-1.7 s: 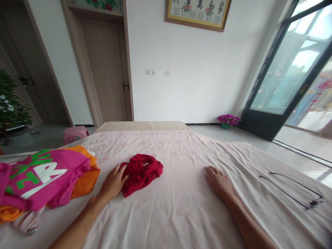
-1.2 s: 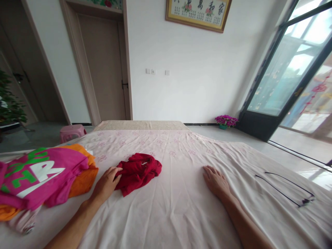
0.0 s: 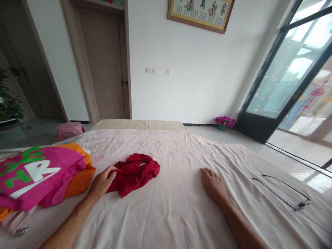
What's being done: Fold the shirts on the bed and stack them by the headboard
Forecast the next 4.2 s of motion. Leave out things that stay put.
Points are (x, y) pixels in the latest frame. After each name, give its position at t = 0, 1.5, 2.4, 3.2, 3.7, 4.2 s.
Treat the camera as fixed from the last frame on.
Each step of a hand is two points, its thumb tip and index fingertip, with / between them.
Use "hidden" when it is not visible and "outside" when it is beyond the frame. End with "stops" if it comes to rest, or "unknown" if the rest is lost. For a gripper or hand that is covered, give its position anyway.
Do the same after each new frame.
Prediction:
red shirt: (134, 174) (141, 171) (144, 146) (152, 157) (155, 164) (155, 167)
left hand: (115, 172)/(117, 171) (118, 177)/(121, 162) (102, 118)/(103, 114) unknown
right hand: (204, 176)/(202, 170) (169, 162)/(173, 152) (190, 129)/(186, 123) (179, 126)/(182, 116) (189, 165)/(192, 160) (197, 175)/(196, 170)

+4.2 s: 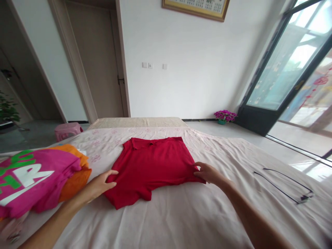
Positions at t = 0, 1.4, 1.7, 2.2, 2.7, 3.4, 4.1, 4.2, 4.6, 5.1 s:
red shirt: (153, 166) (153, 168) (152, 169) (152, 167) (152, 167) (155, 166) (155, 156) (155, 156) (154, 156) (152, 165)
left hand: (114, 181)/(117, 173) (121, 178)/(126, 170) (103, 205)/(118, 193) (111, 197)/(118, 193) (113, 199)/(119, 193) (114, 196)/(120, 190) (124, 164)/(122, 168) (123, 164)/(121, 168) (118, 161)/(117, 166) (113, 178)/(109, 181)
right hand: (196, 172)/(195, 167) (195, 170)/(194, 162) (200, 187)/(193, 177) (205, 183)/(199, 183) (190, 189)/(184, 184) (152, 205)/(146, 202) (161, 150)/(161, 152) unknown

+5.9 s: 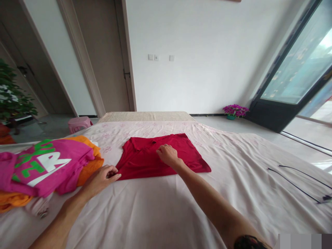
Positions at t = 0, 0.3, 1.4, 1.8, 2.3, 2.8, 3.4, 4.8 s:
left hand: (120, 174)/(118, 174) (114, 182)/(116, 174) (130, 167)/(133, 159) (136, 178)/(137, 163) (136, 175)/(136, 162) (158, 165)/(160, 162) (157, 165)/(158, 157) (157, 165)/(157, 157)
right hand: (158, 150)/(160, 152) (150, 151)/(152, 151) (147, 156)/(146, 147) (162, 156)/(162, 149) (185, 161)/(184, 152) (195, 159)/(197, 155) (207, 160)/(204, 159) (204, 161)/(203, 156)

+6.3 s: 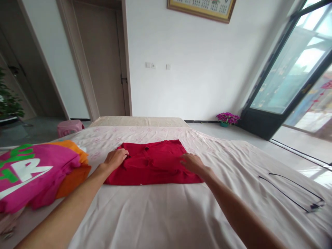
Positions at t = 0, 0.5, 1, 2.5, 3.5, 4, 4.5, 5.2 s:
left hand: (125, 156)/(130, 155) (125, 142)/(126, 141) (128, 168)/(128, 169) (141, 183)/(142, 167) (126, 158)/(123, 153) (126, 155)/(126, 153) (122, 147)/(122, 145) (118, 170)/(122, 169)
right hand: (181, 161)/(179, 158) (169, 142)/(165, 138) (174, 148)/(174, 149) (172, 158)/(164, 154) (156, 153)/(153, 153) (153, 154)/(151, 153) (155, 144)/(153, 143) (160, 165)/(154, 166)

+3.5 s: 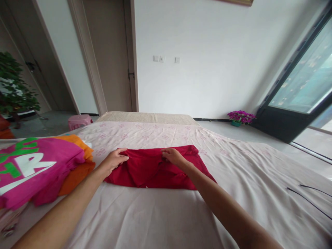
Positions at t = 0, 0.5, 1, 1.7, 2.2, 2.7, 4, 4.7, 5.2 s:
left hand: (130, 157)/(128, 150) (131, 154)/(131, 151) (127, 144)/(126, 143) (122, 170)/(126, 170) (126, 166)/(127, 165) (123, 152)/(123, 152) (115, 167)/(122, 169) (147, 167)/(145, 155) (132, 159)/(129, 151)
right hand: (163, 153)/(160, 153) (160, 153)/(157, 152) (163, 143)/(160, 141) (168, 168)/(161, 168) (195, 163)/(189, 158) (199, 151)/(194, 151) (170, 167)/(161, 168) (161, 157)/(159, 152) (188, 162)/(189, 153)

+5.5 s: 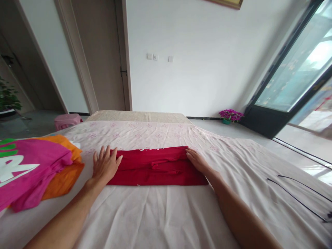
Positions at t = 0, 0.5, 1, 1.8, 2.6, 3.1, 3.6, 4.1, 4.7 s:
left hand: (120, 156)/(117, 149) (139, 167)/(142, 161) (135, 166)/(139, 165) (131, 165)/(136, 165) (130, 160)/(133, 155) (109, 152)/(109, 149) (134, 159)/(137, 150) (148, 170)/(151, 165) (152, 177)/(156, 166)
right hand: (188, 154)/(185, 150) (195, 170)/(195, 169) (195, 159)/(190, 157) (196, 159)/(190, 159) (176, 162)/(174, 153) (179, 162)/(176, 154) (180, 158)/(179, 151) (187, 157)/(185, 151) (190, 160)/(196, 156)

